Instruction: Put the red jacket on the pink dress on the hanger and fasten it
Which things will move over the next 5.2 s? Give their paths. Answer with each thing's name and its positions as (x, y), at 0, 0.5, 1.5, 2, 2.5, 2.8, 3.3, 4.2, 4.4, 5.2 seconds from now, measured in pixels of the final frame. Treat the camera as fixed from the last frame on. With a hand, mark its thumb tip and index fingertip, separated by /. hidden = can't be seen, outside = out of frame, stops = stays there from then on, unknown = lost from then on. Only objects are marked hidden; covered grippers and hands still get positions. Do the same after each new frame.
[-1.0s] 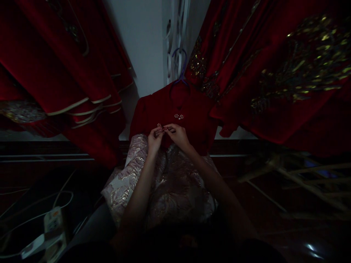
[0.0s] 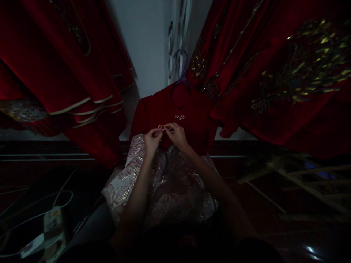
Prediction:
left hand: (163, 132)/(162, 130) (161, 143)/(163, 139) (161, 142)/(160, 138) (162, 142)/(161, 139) (166, 149)/(165, 147) (168, 149)/(166, 146) (168, 149)/(168, 147) (172, 149)/(171, 148) stops
right hand: (166, 128)/(163, 127) (183, 140)/(180, 139) (180, 147)/(179, 142) (180, 147)/(180, 145) (170, 149)/(172, 146) (172, 146)/(172, 144) (172, 147)/(172, 145) (175, 148)/(174, 145) (176, 147)/(175, 144) (178, 146)/(176, 143)

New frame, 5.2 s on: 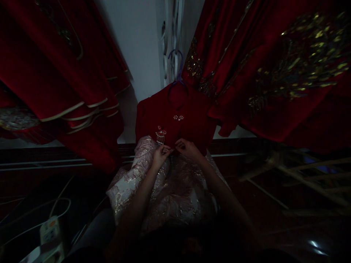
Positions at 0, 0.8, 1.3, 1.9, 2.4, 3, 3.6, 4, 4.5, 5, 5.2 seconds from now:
red jacket: (175, 117) (175, 118) (176, 117) (176, 118) (180, 118) (180, 122) (174, 107) (175, 102) (172, 106) (139, 146) (139, 146)
left hand: (173, 151)/(170, 149) (171, 151)/(169, 150) (164, 134)/(166, 133) (170, 134)/(171, 134) (180, 121)/(179, 116) (180, 119)/(180, 118) (162, 117)/(161, 118) (152, 109)/(153, 106) unknown
right hand: (177, 148)/(175, 145) (174, 152)/(173, 148) (177, 155)/(178, 152) (179, 156)/(179, 153) (188, 160)/(186, 157) (186, 152)/(184, 148) (180, 105)/(194, 100) (200, 100)/(202, 103) (204, 96)/(207, 105) (215, 100)/(214, 102) (215, 101)/(213, 100)

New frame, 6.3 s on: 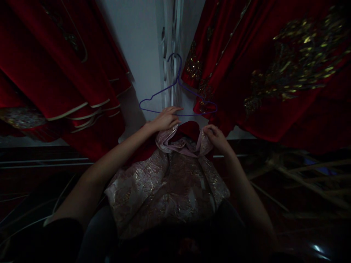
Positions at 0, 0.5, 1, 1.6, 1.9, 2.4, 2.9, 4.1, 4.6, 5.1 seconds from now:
red jacket: (144, 151) (144, 151) (144, 151) (144, 151) (144, 151) (144, 151) (144, 151) (134, 129) (149, 118) (160, 118)
pink brocade dress: (170, 183) (172, 183) (170, 184) (169, 181) (172, 176) (168, 176) (167, 175) (166, 174) (165, 176) (163, 180)
left hand: (180, 124)/(177, 124) (180, 140)/(177, 139) (173, 140)/(172, 139) (187, 128)/(185, 131) (142, 106)/(142, 110) (135, 108)/(135, 112) (146, 96)/(147, 104) (141, 92)/(139, 96) (165, 96)/(162, 95) (155, 105)/(155, 109)
right hand: (204, 129)/(203, 130) (221, 124)/(220, 125) (223, 119)/(221, 120) (210, 101)/(208, 102) (210, 100)/(209, 101) (210, 99)/(210, 100) (209, 101)/(208, 102) (206, 102)/(207, 104) (193, 98)/(198, 108) unknown

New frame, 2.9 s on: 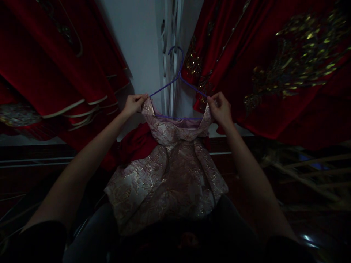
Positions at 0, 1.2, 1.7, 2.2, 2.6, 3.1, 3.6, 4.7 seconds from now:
red jacket: (136, 144) (134, 127) (149, 115) (160, 116) (165, 108) (169, 109) (173, 110) (172, 110)
pink brocade dress: (170, 173) (170, 172) (170, 176) (165, 186) stops
left hand: (146, 93)/(146, 102) (140, 89)/(138, 93) (165, 93)/(161, 92) (154, 103)/(154, 106) (156, 102)/(155, 105) (159, 106)/(158, 108) (160, 108)/(159, 107) (170, 124)/(166, 117)
right hand: (209, 98)/(208, 99) (207, 99)/(207, 102) (193, 95)/(198, 105) unknown

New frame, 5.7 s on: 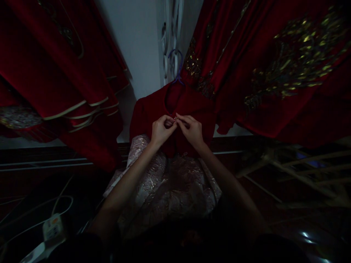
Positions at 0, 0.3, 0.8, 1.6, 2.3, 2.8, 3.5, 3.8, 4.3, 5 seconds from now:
left hand: (176, 123)/(175, 122) (176, 124)/(176, 123) (177, 127)/(181, 122) (176, 136)/(176, 139) (163, 135)/(160, 127) (164, 131)/(163, 127) (164, 130)/(162, 127) (163, 130)/(162, 129) (163, 129)/(161, 126) (169, 148)/(168, 143)
right hand: (179, 121)/(175, 114) (177, 122)/(176, 115) (180, 128)/(179, 114) (183, 140)/(179, 136) (174, 149)/(178, 137) (171, 133)/(173, 130) (166, 127)/(168, 125) (166, 127)/(167, 125) (166, 127)/(166, 124) (184, 143)/(181, 142)

